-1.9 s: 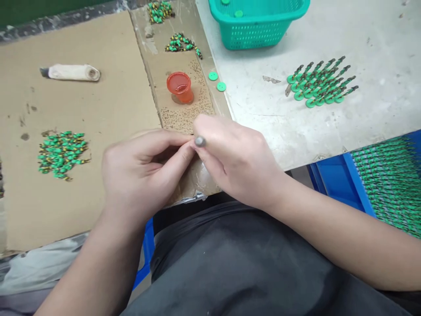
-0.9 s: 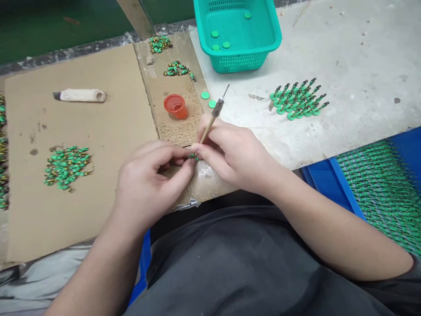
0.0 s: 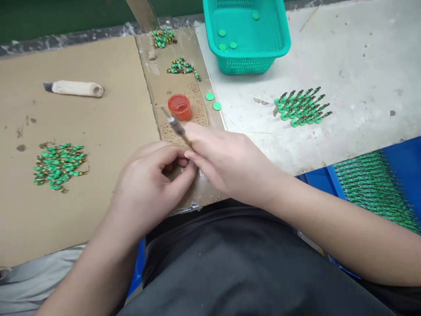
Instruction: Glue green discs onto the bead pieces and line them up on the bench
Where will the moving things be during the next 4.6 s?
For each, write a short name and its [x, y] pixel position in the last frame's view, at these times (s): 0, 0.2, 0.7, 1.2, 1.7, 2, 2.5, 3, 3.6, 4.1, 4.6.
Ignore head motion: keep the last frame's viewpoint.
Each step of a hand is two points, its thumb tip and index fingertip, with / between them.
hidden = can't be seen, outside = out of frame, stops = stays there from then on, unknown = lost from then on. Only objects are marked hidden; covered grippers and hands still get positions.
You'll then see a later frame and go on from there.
thin wooden glue brush: [182, 134] [259, 120] [260, 141] [258, 147] [263, 147] [261, 145] [256, 146] [247, 150] [218, 147] [349, 178] [342, 171]
green disc: [197, 158] [197, 157] [194, 186] [198, 220] [223, 205] [220, 168] [216, 168] [217, 170] [249, 148] [275, 130] [289, 122]
green and gold bead piece: [193, 158] [192, 158] [188, 175] [190, 208] [217, 192] [216, 167] [212, 167] [216, 170] [247, 147] [272, 129] [288, 117]
left hand: [189, 162]/[189, 169] [188, 166]/[198, 155] [188, 162]/[185, 174] [177, 187]/[176, 219] [228, 168]/[196, 199] [212, 165]/[214, 170] [210, 173]/[214, 167] [209, 171]/[213, 171] [210, 172]/[208, 174] [274, 138]/[267, 136] [290, 129]/[278, 126]
right hand: [192, 151]/[180, 154] [221, 137]/[230, 146] [235, 147]/[245, 157] [234, 152]/[241, 165] [238, 154]/[243, 167] [237, 155]/[242, 165] [229, 164]/[233, 177] [218, 166]/[223, 178] [209, 164]/[214, 175] [312, 181]/[309, 190] [318, 174]/[314, 182]

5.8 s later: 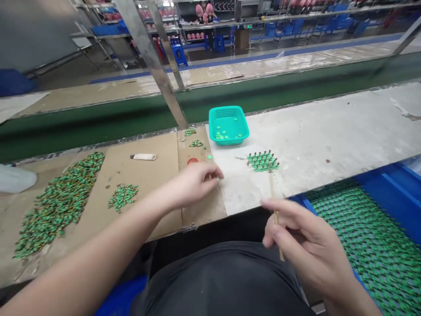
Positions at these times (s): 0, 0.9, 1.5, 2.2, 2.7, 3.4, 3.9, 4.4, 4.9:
thin wooden glue brush: [276, 215] [225, 157] [195, 148] [194, 148] [196, 161] [199, 186] [201, 185] [195, 146] [194, 146]
green disc: hidden [195, 198] [201, 204] [201, 204] [205, 199] [209, 200] [209, 200] [202, 197] [200, 196]
left hand: [213, 180]/[217, 181] [190, 208]/[194, 206] [192, 223]/[199, 211] [192, 223]/[199, 211] [194, 227]/[202, 208] [196, 235]/[204, 218] [198, 233]/[205, 216] [197, 222]/[201, 200] [195, 215]/[200, 199]
right hand: [270, 221]/[265, 195] [212, 157]/[215, 159] [184, 156]/[187, 163] [183, 157]/[186, 165] unknown

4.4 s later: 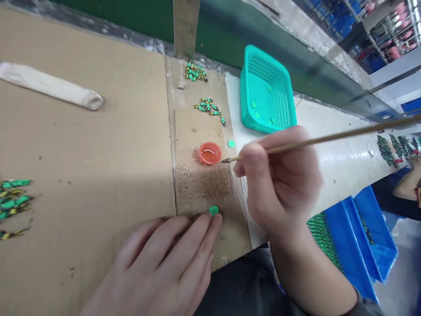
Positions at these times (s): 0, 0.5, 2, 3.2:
thin wooden glue brush: [303, 144] [263, 128] [291, 238] [286, 230]
left hand: [207, 258]/[220, 222] [209, 250]/[219, 221] [202, 269]/[212, 242] [203, 268]/[213, 242]
right hand: [238, 146]/[243, 162] [219, 136]/[230, 164] [239, 225]/[236, 241] [240, 219]/[238, 233]

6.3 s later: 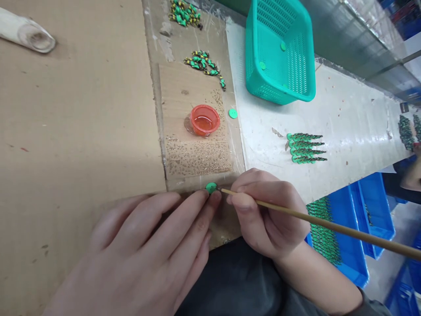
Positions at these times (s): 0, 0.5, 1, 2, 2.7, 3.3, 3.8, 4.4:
thin wooden glue brush: [303, 216] [317, 179] [366, 215] [291, 226] [311, 179] [294, 174] [394, 160] [286, 74]
green and gold bead piece: hidden hidden hidden hidden [217, 198] [207, 195] hidden hidden
right hand: [238, 200]/[237, 219] [240, 174]/[253, 171] [362, 240]/[287, 197] [281, 215]/[268, 211] [291, 188]/[311, 186] [282, 186]/[308, 165] [349, 157]/[316, 157] [219, 92]/[225, 125]

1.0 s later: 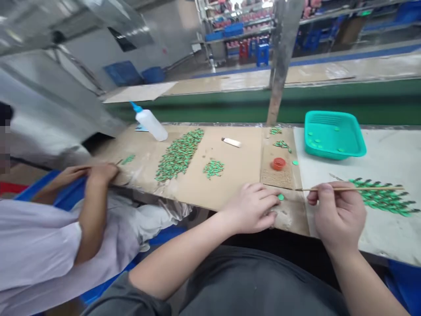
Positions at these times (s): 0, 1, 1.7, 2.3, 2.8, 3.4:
thin wooden glue brush: [349, 189] [326, 213] [333, 183] [328, 184] [343, 163] [304, 142]
right hand: [320, 180]/[317, 190] [318, 205]/[306, 196] [322, 189]/[327, 182] [322, 193]/[334, 178] [328, 163]/[318, 165] [281, 148]/[284, 158]

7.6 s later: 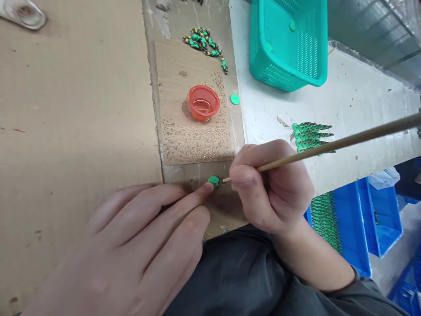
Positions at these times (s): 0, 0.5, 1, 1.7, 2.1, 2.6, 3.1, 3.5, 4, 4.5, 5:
thin wooden glue brush: [303, 155] [369, 194] [298, 167] [307, 169] [299, 158] [298, 163] [268, 158] [248, 179] [292, 165] [276, 150] [263, 143]
green and gold bead piece: hidden hidden [172, 194] [207, 197] [213, 182] [219, 185] [220, 185] [218, 186] [215, 187] stops
right hand: [215, 179]/[218, 177] [280, 182]/[277, 175] [287, 182]/[296, 176] [285, 183]/[299, 191] [278, 181]/[283, 185] [275, 185]/[278, 194] [241, 185]/[242, 201] [225, 201]/[227, 205] [261, 185]/[259, 201] [242, 184]/[240, 197] [229, 186]/[220, 194]

